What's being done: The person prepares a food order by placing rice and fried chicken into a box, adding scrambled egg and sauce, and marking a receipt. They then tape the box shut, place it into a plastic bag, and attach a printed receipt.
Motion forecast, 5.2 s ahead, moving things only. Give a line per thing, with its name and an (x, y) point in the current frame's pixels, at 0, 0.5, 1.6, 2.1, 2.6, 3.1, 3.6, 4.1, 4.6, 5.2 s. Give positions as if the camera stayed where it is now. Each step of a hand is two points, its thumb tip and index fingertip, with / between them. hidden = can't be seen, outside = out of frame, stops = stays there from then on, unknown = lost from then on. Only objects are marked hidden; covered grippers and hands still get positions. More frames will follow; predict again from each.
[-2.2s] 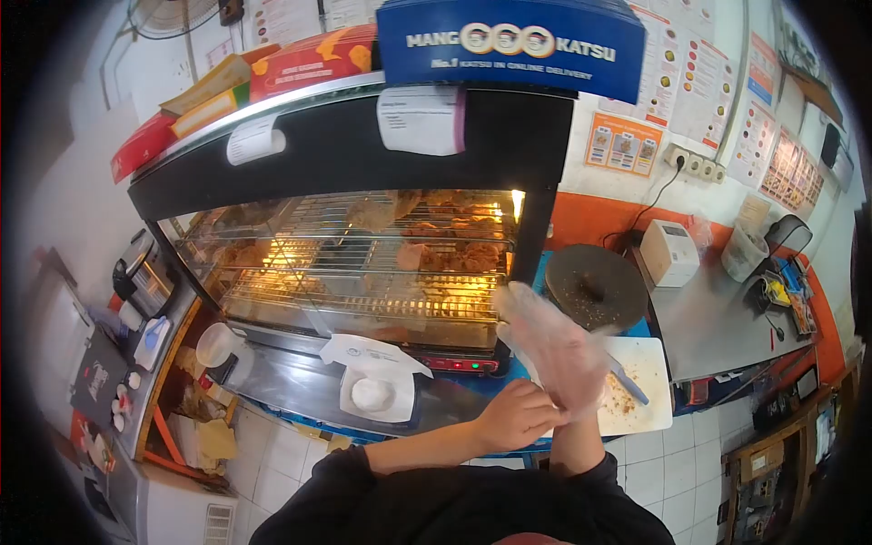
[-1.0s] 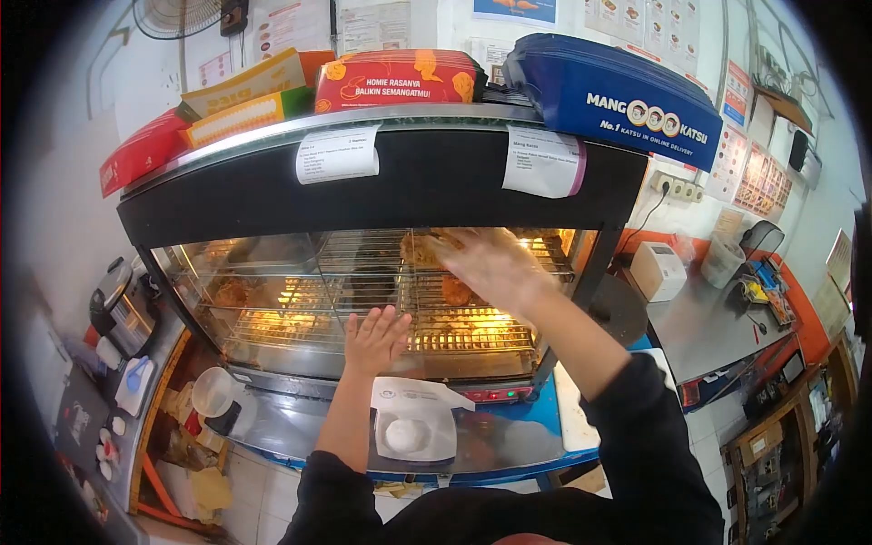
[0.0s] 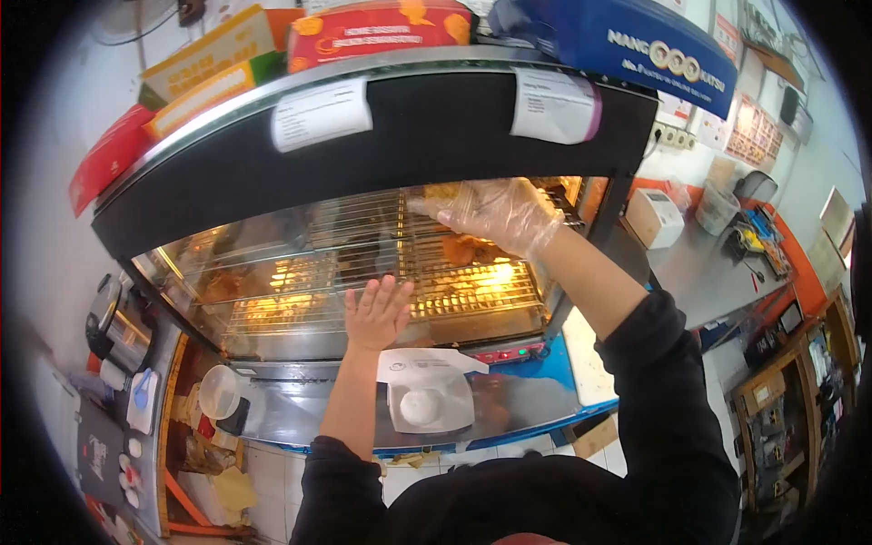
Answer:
fried chicken cutlet: (441, 195) (613, 327) (614, 356) (614, 356) (614, 356) (614, 356) (614, 356) (614, 356) (595, 371) (437, 404)
kitchen knife with blue handle: (677, 338) (677, 338) (622, 351) (634, 343) (626, 342) (611, 350) (606, 358) (635, 321) stops
sliding glass door of the food warmer: (320, 279) (336, 286) stops
left hand: (404, 306)/(409, 283) (411, 306)/(406, 283) (609, 348)/(608, 332) (613, 343)/(611, 332) (613, 335)/(610, 323) (601, 346)/(600, 335) (595, 351)/(593, 337) (586, 392)/(582, 372) (545, 422)/(537, 402) (467, 460)/(451, 446)
right hand: (439, 223)/(436, 183) (606, 340)/(613, 321) (638, 369)/(641, 373) (644, 346)/(648, 361) (636, 357)/(642, 369) (627, 375)/(619, 369) (617, 372)/(619, 377) (628, 333)/(636, 318) (594, 380)/(593, 362) (439, 411)/(423, 394)

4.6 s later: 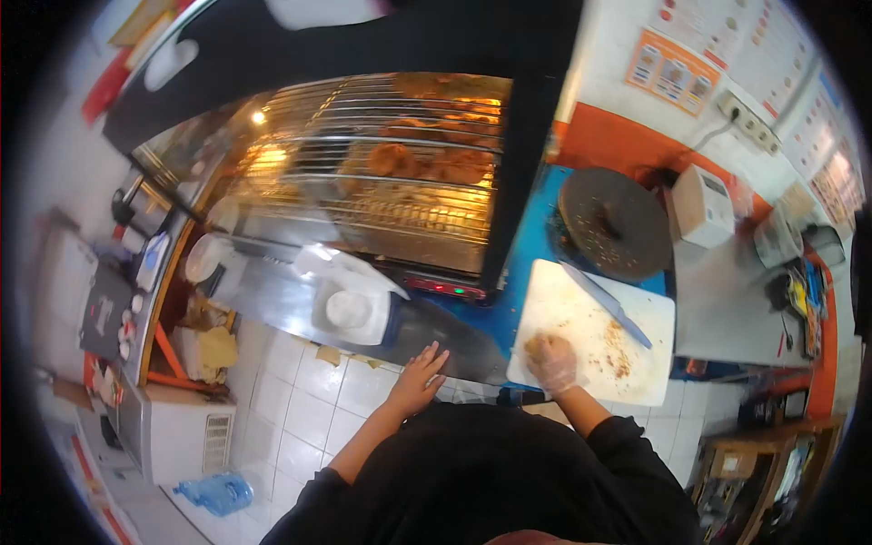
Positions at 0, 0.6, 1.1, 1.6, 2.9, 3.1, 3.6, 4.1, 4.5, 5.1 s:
white and blue takeaway box with rice: (352, 307) (352, 307) (352, 307) (352, 307) (352, 307) (356, 306) (350, 299) (397, 374) (651, 386) (773, 306)
fried chicken cutlet: (538, 349) (346, 312) (368, 317) (368, 317) (374, 318) (374, 318) (375, 313) (541, 371) (655, 399) (774, 311)
paper order receipt with purple edge: (324, 11) (324, 11) (324, 11) (324, 11) outside (371, 66) (684, 541) (712, 531) (741, 437) (773, 333)
left hand: (443, 378)/(446, 353) (352, 379)/(343, 359) (363, 339)/(369, 342) (332, 251)/(318, 234) (358, 280)/(352, 262) (318, 288)/(309, 283) (352, 295)/(351, 287) (412, 399)/(408, 392) (629, 398)/(620, 395) (771, 304)/(764, 305)
right hand: (532, 359)/(538, 338) (347, 320)/(339, 298) (406, 361)/(393, 363) (607, 269)/(600, 267) outside (408, 97)/(435, 39) outside/(718, 531) (710, 538)/(722, 527) (740, 447)/(745, 436) (775, 339)/(774, 331)

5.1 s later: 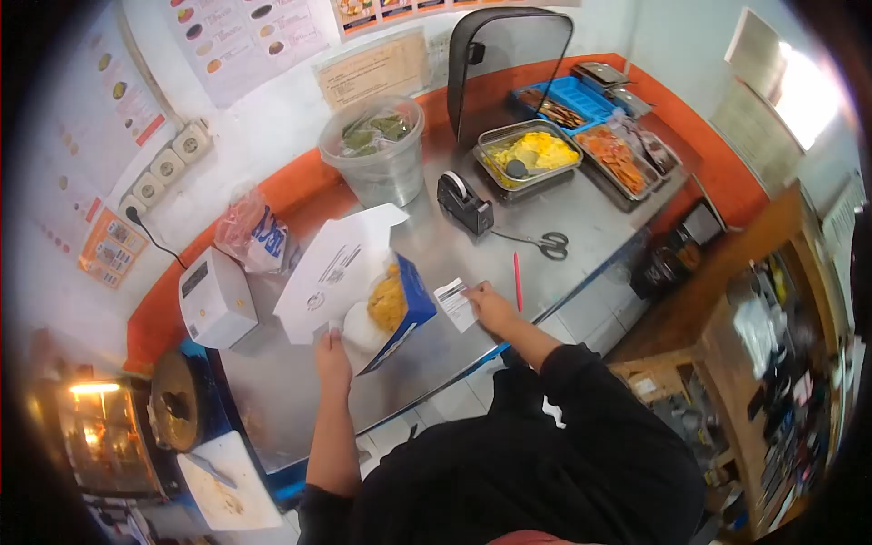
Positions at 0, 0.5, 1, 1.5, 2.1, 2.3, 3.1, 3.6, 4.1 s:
white and blue takeaway box with rice: (371, 307) (426, 281) stops
fried chicken cutlet: (388, 302) (444, 276) stops
dark sauce packet: hidden hidden (649, 157) (554, 182) (434, 271) stops
red pen: (518, 281) (518, 281) (518, 281) (518, 281) (515, 281) (516, 282) (470, 313) (473, 316) (476, 273)
left hand: (333, 332)/(340, 333) (395, 298)/(389, 304) (390, 339)/(375, 347) (401, 345)/(383, 345) (454, 331)/(443, 328) (457, 324)/(445, 321) (459, 327)/(444, 317) (460, 327)/(446, 317) (375, 288)/(365, 277)
right hand: (472, 303)/(463, 292) (533, 215)/(530, 217) (642, 154)/(644, 153) (563, 164)/(561, 162) (514, 277)/(519, 268) (518, 290)/(520, 284) (463, 317)/(460, 315) (473, 316)/(470, 314) (457, 228)/(448, 212)

